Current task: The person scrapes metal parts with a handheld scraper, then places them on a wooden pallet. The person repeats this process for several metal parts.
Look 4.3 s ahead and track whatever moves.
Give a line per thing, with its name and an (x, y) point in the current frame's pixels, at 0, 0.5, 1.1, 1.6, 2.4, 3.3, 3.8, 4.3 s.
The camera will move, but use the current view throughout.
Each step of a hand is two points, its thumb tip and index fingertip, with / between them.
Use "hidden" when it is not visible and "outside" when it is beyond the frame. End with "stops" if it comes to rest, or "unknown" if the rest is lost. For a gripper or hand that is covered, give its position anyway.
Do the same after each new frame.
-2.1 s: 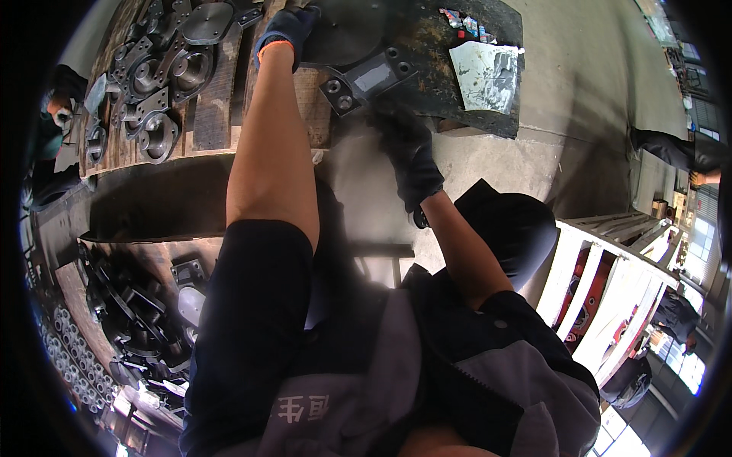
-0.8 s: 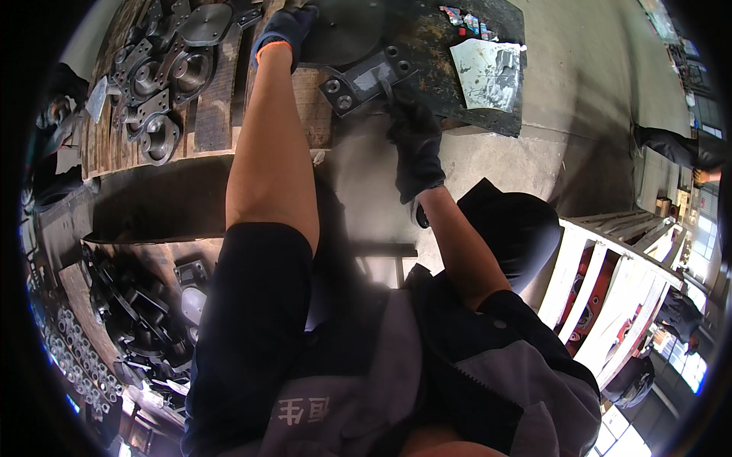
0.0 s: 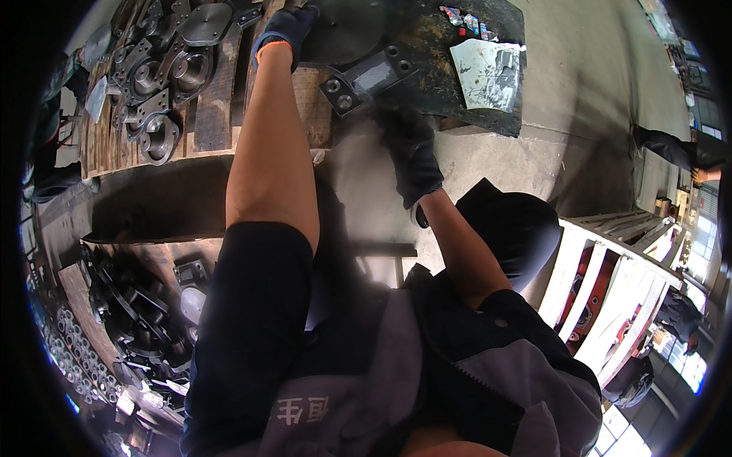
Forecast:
dark metal bracket with oval plate: (351, 47) (350, 47) (352, 46) (345, 51) (202, 136) (274, 415) (282, 401) (284, 404)
thin metal scraper: (380, 91) (385, 89) hidden hidden outside outside outside outside
left hand: (300, 18)/(297, 11) (281, 25)/(297, 12) (295, 21)/(299, 12) (293, 48)/(310, 28) (224, 104)/(217, 107) (270, 416)/(277, 414) (282, 399)/(287, 396) (310, 327)/(316, 325)
right hand: (388, 122)/(383, 106) (395, 116)/(396, 92) (385, 129)/(379, 107) (456, 101)/(446, 101) (482, 23)/(488, 3) (464, 1)/outside outside (439, 18)/(443, 9)

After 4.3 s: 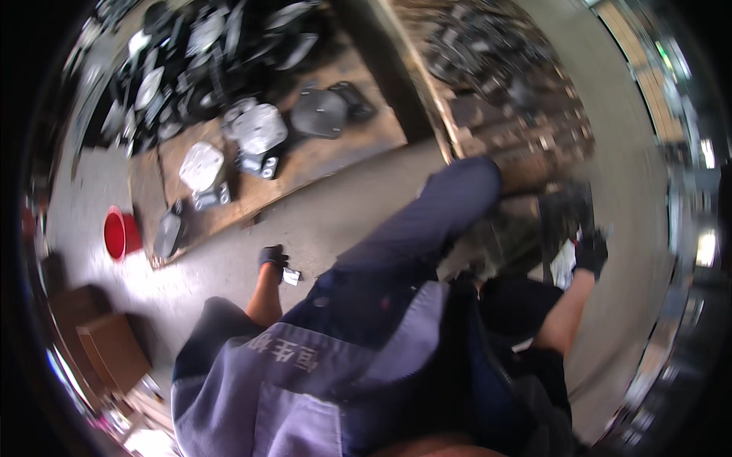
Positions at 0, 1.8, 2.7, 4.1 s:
dark metal bracket with oval plate: (522, 94) (531, 105) (597, 202) (563, 205)
thin metal scraper: (603, 233) (592, 257) (614, 279) (549, 308)
left hand: (284, 240)/(286, 246) (525, 112)/(519, 106) (592, 187)/(589, 183) (570, 172)/(565, 168)
right hand: (591, 232)/(592, 232) (574, 266)/(581, 259) (604, 283)/(606, 275) (547, 313)/(547, 311)

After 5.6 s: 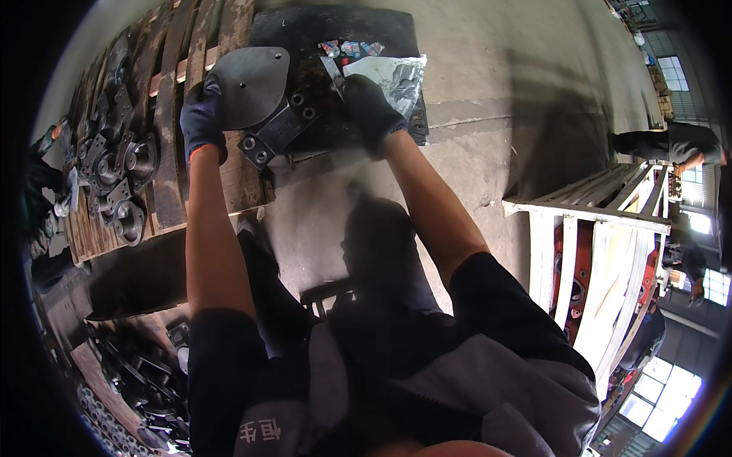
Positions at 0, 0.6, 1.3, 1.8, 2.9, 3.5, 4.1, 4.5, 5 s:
dark metal bracket with oval plate: (258, 99) (257, 101) (254, 101) (253, 101) (253, 100) (260, 97) (268, 87) (271, 87) (267, 92)
thin metal scraper: (333, 72) (416, 50) (425, 80) (431, 104) (421, 105) (411, 113) (283, 111) (270, 121) (270, 121)
white sheet smeared with gray putty: (391, 82) (383, 90) (386, 87) (376, 84) stops
left hand: (213, 76)/(210, 82) (211, 78)/(209, 82) (209, 78)/(206, 81) (207, 78)/(205, 81) (208, 80)/(209, 82) (218, 82)/(220, 82) (222, 84)/(229, 62) (222, 85)/(229, 62) (217, 93)/(223, 66)
right hand: (340, 88)/(339, 85) (426, 58)/(424, 59) (383, 128)/(383, 124) (444, 117)/(439, 117) (432, 113)/(431, 112) (420, 117)/(414, 114) (323, 108)/(295, 99) (313, 116)/(278, 109) (303, 114)/(277, 111)

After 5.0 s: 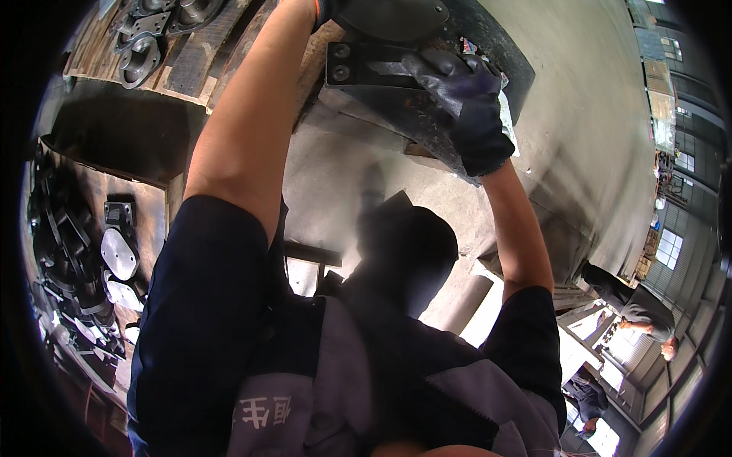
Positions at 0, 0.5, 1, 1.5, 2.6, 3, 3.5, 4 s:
thin metal scraper: (392, 69) (404, 70) (401, 71) (401, 78) (428, 74) (423, 72) (419, 81) (404, 75)
right hand: (428, 90)/(407, 66) (442, 91)/(438, 67) (433, 87)/(434, 72) (431, 101)/(422, 80) (453, 107)/(452, 83) (430, 116)/(430, 90) (423, 110)/(421, 102) (409, 107)/(412, 93)

